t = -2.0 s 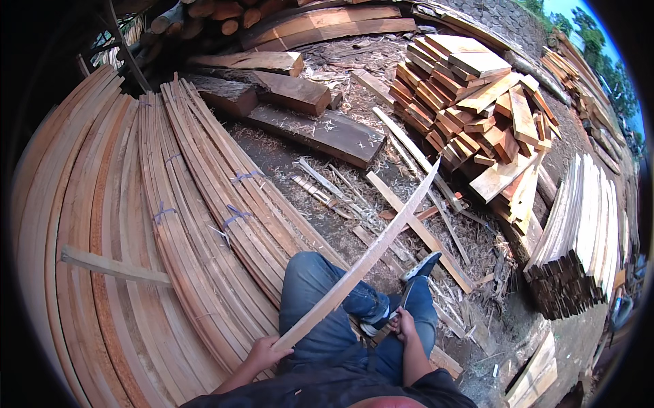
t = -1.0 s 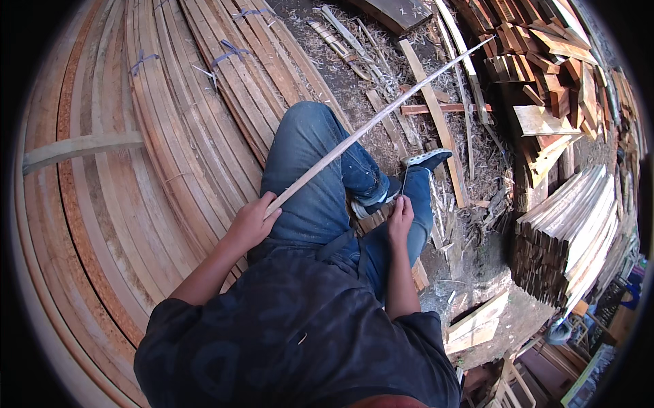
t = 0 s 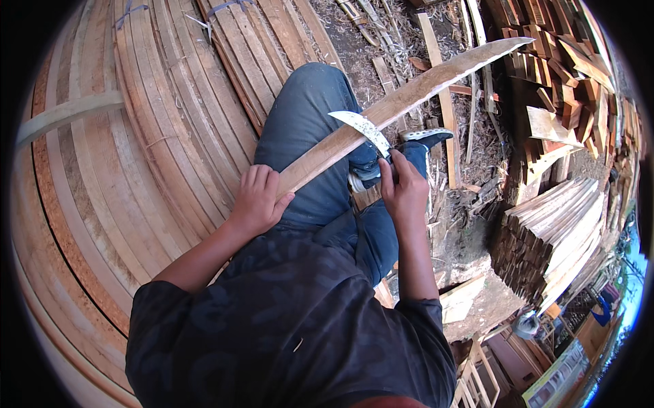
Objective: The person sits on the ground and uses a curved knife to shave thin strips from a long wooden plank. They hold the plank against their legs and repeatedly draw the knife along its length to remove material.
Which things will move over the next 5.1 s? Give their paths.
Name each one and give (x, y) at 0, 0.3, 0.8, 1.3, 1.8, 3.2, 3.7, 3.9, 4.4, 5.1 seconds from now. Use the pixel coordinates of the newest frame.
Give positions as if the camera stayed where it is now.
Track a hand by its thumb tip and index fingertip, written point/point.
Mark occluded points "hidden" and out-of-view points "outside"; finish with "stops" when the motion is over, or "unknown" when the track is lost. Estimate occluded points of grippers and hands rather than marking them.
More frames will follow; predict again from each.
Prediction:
long thin wooden plank: (363, 123) (356, 130) (356, 131) (349, 138) (345, 135) (339, 136) (330, 141) (328, 141) (332, 141) (328, 151)
curved knife: (370, 130) (366, 155) (369, 152) (353, 149) (391, 123) (505, 165) (361, 145) (352, 139) (496, 161) (350, 146)
left hand: (286, 189)/(278, 177) (300, 197)/(280, 175) (303, 197)/(279, 177) (296, 194)/(281, 186) (297, 194)/(281, 186) stops
right hand: (383, 161)/(391, 153) (377, 183)/(385, 175) (374, 182)/(379, 176) (363, 179)/(370, 171) (399, 151)/(406, 147) (491, 183)/(494, 185) (374, 173)/(381, 166) (365, 165)/(372, 157) (482, 179)/(486, 182) (363, 171)/(372, 165)

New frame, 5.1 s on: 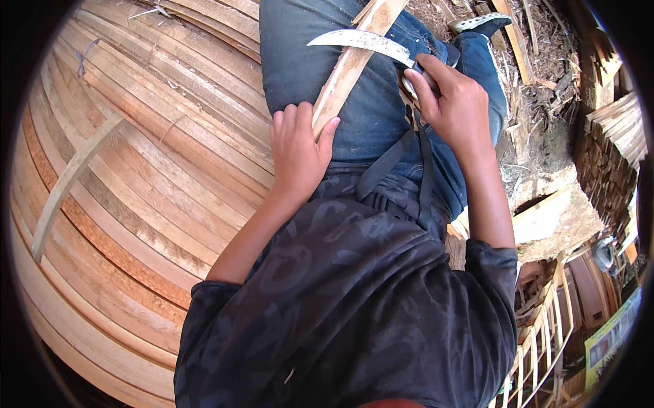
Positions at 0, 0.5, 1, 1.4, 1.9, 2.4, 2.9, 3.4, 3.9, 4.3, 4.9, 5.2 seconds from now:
long thin wooden plank: (354, 59) (354, 62) (362, 58) (366, 58) (365, 63) (365, 64) (362, 63) (358, 60) (320, 54) (332, 55) (327, 56) (332, 58)
curved knife: (378, 44) (395, 31) (368, 68) (373, 63) (405, 36) (567, 36) (432, 46) (382, 47) (424, 51) (435, 47) (399, 42) (426, 31)
left hand: (337, 120)/(314, 119) (338, 118)/(315, 117) (341, 120)/(318, 118) (342, 120)/(322, 117) (344, 119)/(321, 115) (343, 121)/(318, 118) (343, 121)/(317, 116) (339, 121)/(313, 118) (275, 122)/(261, 120) (284, 121)/(268, 100) (291, 122)/(275, 108) (298, 119)/(281, 107)
right hand: (408, 73)/(419, 63) (426, 57)/(437, 47) (407, 87)/(422, 79) (410, 83)/(437, 85) (421, 73)/(451, 83) (560, 61)/(567, 80) (432, 83)/(432, 89) (391, 80)/(405, 81) (423, 85)/(429, 88) (430, 81)/(436, 86) (410, 75)/(432, 81) (438, 56)/(464, 64)

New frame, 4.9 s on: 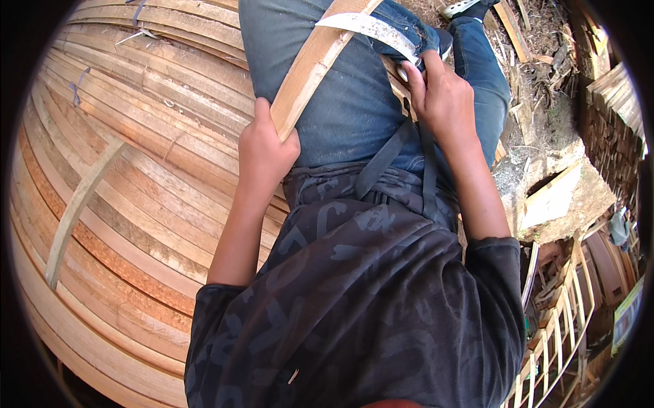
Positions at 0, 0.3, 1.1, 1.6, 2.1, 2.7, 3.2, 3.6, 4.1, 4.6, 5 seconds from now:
long thin wooden plank: (317, 56) (322, 58) (325, 58) (327, 61) (337, 52) (335, 54) (338, 52) (341, 49) (329, 47) (340, 34) (341, 29)
curved knife: (386, 33) (413, 18) (422, 18) (402, 13) (496, 0) (417, 14) (428, 1) (573, 44) (418, 10) (545, 30) outside
left hand: (289, 127)/(271, 115) (296, 123)/(277, 113) (304, 119)/(282, 109) (304, 122)/(281, 110) (315, 115)/(288, 103) (315, 116)/(287, 103) (319, 113)/(291, 100) (315, 112)/(290, 101) (300, 113)/(284, 101) (297, 116)/(285, 102) (290, 112)/(287, 98)
right hand: (402, 65)/(426, 69) (429, 42)/(456, 48) (427, 53)/(450, 62) (425, 30)/(447, 37) (500, 28)/(512, 39) (433, 44)/(442, 39) (451, 25)/(462, 20) (573, 70)/(578, 72) (430, 37)/(439, 34) (536, 46)/(538, 53) (445, 33)/(452, 33)

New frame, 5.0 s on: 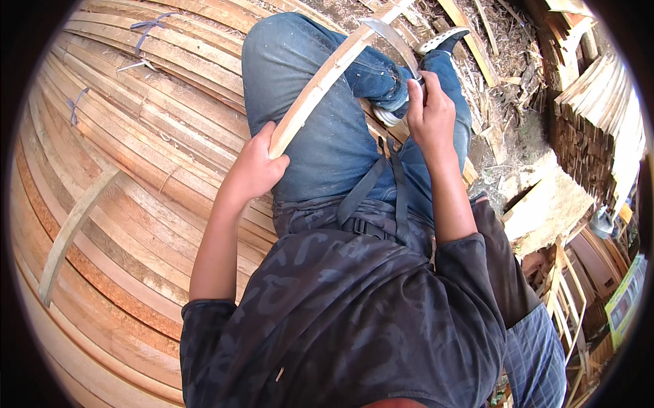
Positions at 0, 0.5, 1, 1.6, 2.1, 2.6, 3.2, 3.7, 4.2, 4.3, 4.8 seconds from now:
long thin wooden plank: (325, 79) (334, 70) (324, 69) (327, 62) (322, 68) (342, 63) (343, 62) (331, 65) (339, 69) (336, 70) (312, 45)
curved knife: (402, 46) (431, 21) (332, 55) (433, 85) (358, 45) (420, 25) (428, 73) (349, 87) (379, 74) (379, 73) (362, 77)
left hand: (281, 154)/(277, 141) (282, 152)/(278, 141) (276, 153)/(280, 140) (274, 153)/(274, 145) (281, 152)/(284, 140) (292, 150)/(281, 139) (304, 149)/(280, 139) (292, 149)/(283, 138) (292, 151)/(289, 134) (292, 152)/(289, 134) (284, 141)/(285, 139)
right hand: (413, 79)/(420, 77) (436, 52)/(448, 60) (357, 79)/(374, 79) (433, 101)/(423, 108) (377, 75)/(389, 74) (437, 54)/(449, 57) (426, 97)/(421, 107) (374, 103)/(383, 94) (391, 103)/(397, 97) (389, 102)/(394, 100) (372, 101)/(370, 121)

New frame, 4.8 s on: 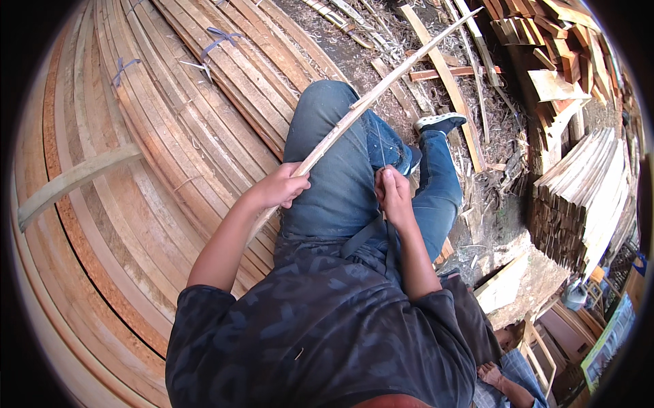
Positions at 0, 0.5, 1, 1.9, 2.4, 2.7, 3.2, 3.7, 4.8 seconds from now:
long thin wooden plank: (353, 113) (359, 116) (362, 129) (364, 124) (346, 147) (344, 151) (349, 141) (352, 139) (358, 130)
curved knife: (381, 148) (383, 128) (383, 146) (375, 139) (364, 131) (367, 134) (352, 154) (473, 144) (469, 133)
left hand: (309, 182)/(309, 182) (317, 184)/(311, 176) (307, 184)/(308, 181) (331, 192)/(308, 178) (301, 233)/(293, 214) (299, 226)/(301, 223) (318, 198)/(316, 193) (318, 198)/(312, 193) (325, 189)/(323, 183)
right hand: (385, 168)/(378, 184) (396, 152)/(406, 150) (400, 158)/(396, 183) (362, 171)/(364, 169) (346, 165)/(355, 160) (366, 164)/(362, 165) (365, 178)/(373, 173) (468, 163)/(467, 170) (462, 151)/(462, 157)

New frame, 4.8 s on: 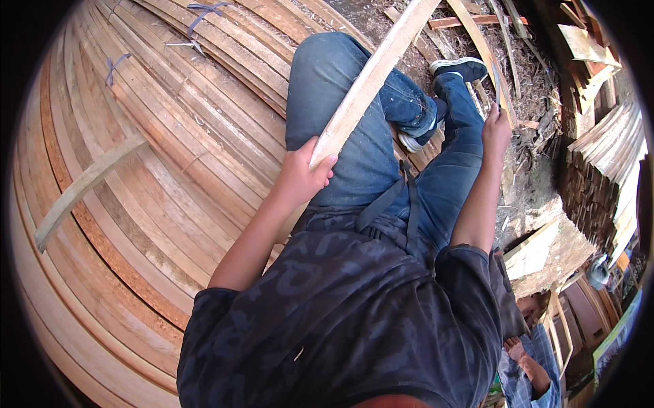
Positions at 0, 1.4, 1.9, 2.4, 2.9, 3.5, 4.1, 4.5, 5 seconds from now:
long thin wooden plank: (367, 85) (349, 91) (359, 91) (364, 88) (370, 92) (369, 94) stops
curved knife: (498, 85) (368, 103) (509, 114) (459, 58) (423, 110) (384, 117) (438, 110) (394, 111) (414, 95)
left hand: (335, 153)/(334, 146) (314, 151)/(299, 137) (317, 153)/(306, 137) (319, 153)/(305, 133) (339, 160)/(304, 131) (344, 155)/(309, 129) stops
right hand: (491, 104)/(491, 111) (393, 128)/(401, 116) (501, 130)/(497, 132) (460, 92)/(464, 93) (424, 140)/(426, 135) (407, 140)/(416, 133) (450, 142)/(455, 140) (415, 138)/(422, 127) (451, 113)/(458, 110)

